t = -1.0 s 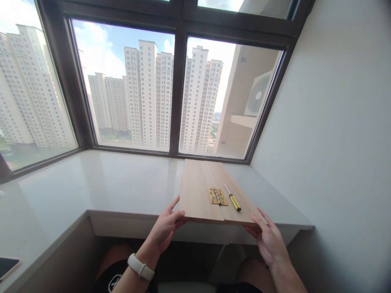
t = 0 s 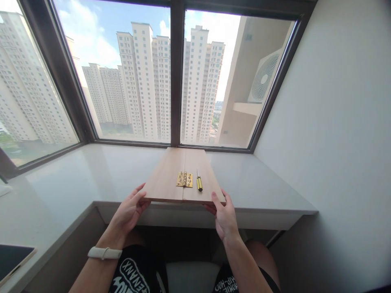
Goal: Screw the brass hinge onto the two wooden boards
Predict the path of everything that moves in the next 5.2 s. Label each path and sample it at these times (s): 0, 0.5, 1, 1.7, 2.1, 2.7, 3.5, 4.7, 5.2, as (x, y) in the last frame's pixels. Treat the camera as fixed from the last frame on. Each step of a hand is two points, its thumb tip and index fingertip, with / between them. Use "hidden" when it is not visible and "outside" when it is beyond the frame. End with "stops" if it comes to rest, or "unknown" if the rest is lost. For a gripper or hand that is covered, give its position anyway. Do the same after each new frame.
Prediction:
yellow and black screwdriver: (199, 181) (199, 181) (199, 181) (198, 185) (201, 172) (193, 171) (195, 170) (193, 165) (191, 167)
left hand: (147, 193)/(148, 183) (150, 201)/(149, 190) (151, 203)/(150, 192) (172, 186)/(173, 183) (177, 185)/(178, 181) (176, 185)/(178, 182) (178, 180)/(181, 178) (196, 168)/(195, 169) (197, 170)/(196, 165)
right hand: (214, 193)/(220, 187) (211, 205)/(219, 195) (211, 207)/(219, 197) (198, 193)/(201, 190) (212, 169)/(208, 168) (202, 168)/(199, 169) (199, 164)/(202, 167) (192, 165)/(194, 162) (194, 163)/(193, 163)

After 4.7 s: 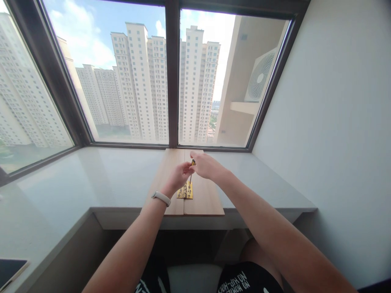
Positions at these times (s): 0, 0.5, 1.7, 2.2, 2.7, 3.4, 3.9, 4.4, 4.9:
left hand: (196, 170)/(194, 171) (196, 172)/(195, 166) (195, 169)/(195, 162) (193, 170)/(193, 168) (194, 168)/(194, 163) (194, 170)/(195, 165) (196, 171)/(194, 168) (193, 169)/(193, 168) (195, 170)/(196, 165)

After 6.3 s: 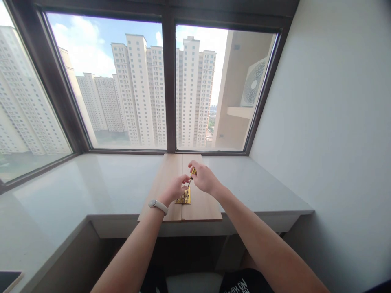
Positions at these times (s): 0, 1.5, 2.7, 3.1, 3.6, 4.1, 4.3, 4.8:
yellow and black screwdriver: (192, 175) (201, 190) (196, 172) (180, 172) (177, 172) stops
small screw: (188, 187) (195, 187) (167, 184) (167, 184) (167, 184) hidden hidden hidden
left hand: (187, 187)/(191, 182) (200, 185)/(197, 187) (166, 181)/(167, 181) (164, 179)/(165, 179) (168, 177)/(170, 177) (176, 177)/(177, 176) (178, 178)/(180, 174) (179, 174)/(180, 169)
right hand: (194, 176)/(189, 168) (200, 190)/(200, 193) (197, 160)/(198, 167) (182, 161)/(181, 167) (179, 159)/(179, 167) (168, 165)/(175, 169) (170, 166)/(174, 167) (173, 169)/(174, 169)

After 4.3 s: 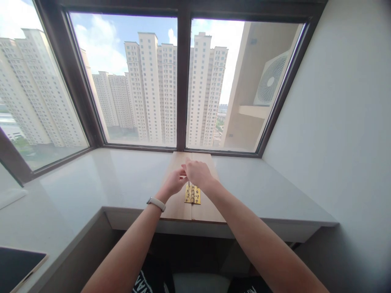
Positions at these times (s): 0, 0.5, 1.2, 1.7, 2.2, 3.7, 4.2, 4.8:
right hand: (183, 165)/(187, 166) (186, 169)/(187, 168) (191, 168)/(189, 167) (191, 171)/(190, 168) (191, 167)/(193, 168) (193, 169)/(188, 170) (186, 165)/(192, 165) (192, 169)/(188, 169)

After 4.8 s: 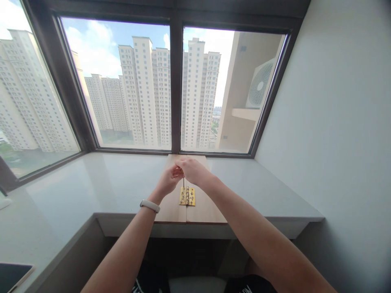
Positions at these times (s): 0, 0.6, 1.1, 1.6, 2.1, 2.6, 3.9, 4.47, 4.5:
left hand: (185, 175)/(185, 170) (183, 176)/(183, 174) (185, 174)/(185, 167) (184, 175)/(184, 174) (185, 175)/(185, 168) (185, 175)/(184, 173) (185, 176)/(186, 169) (184, 183)/(185, 178) (183, 185)/(185, 180)

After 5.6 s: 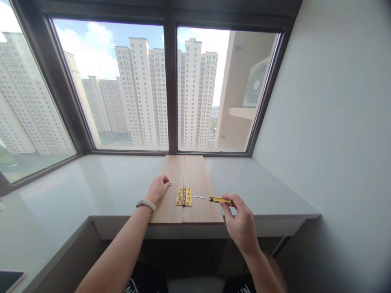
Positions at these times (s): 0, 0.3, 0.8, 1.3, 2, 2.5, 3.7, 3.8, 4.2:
yellow and black screwdriver: (216, 199) (212, 194) (203, 191) (197, 180) (198, 176) (197, 176) (193, 178) stops
left hand: (169, 183)/(169, 184) (168, 183)/(168, 184) (168, 184)/(168, 185) (185, 182)/(186, 180) (198, 181)/(200, 178) (198, 181)/(196, 176) (195, 179)/(197, 173) (195, 179)/(197, 174) (195, 179)/(192, 178)
right hand: (225, 201)/(222, 199) (220, 196)/(218, 194) (210, 190)/(207, 189) (196, 175)/(202, 176) (197, 177)/(198, 172) (198, 174)/(199, 175) (200, 175)/(193, 176) (200, 175)/(192, 174) (190, 170)/(199, 173)

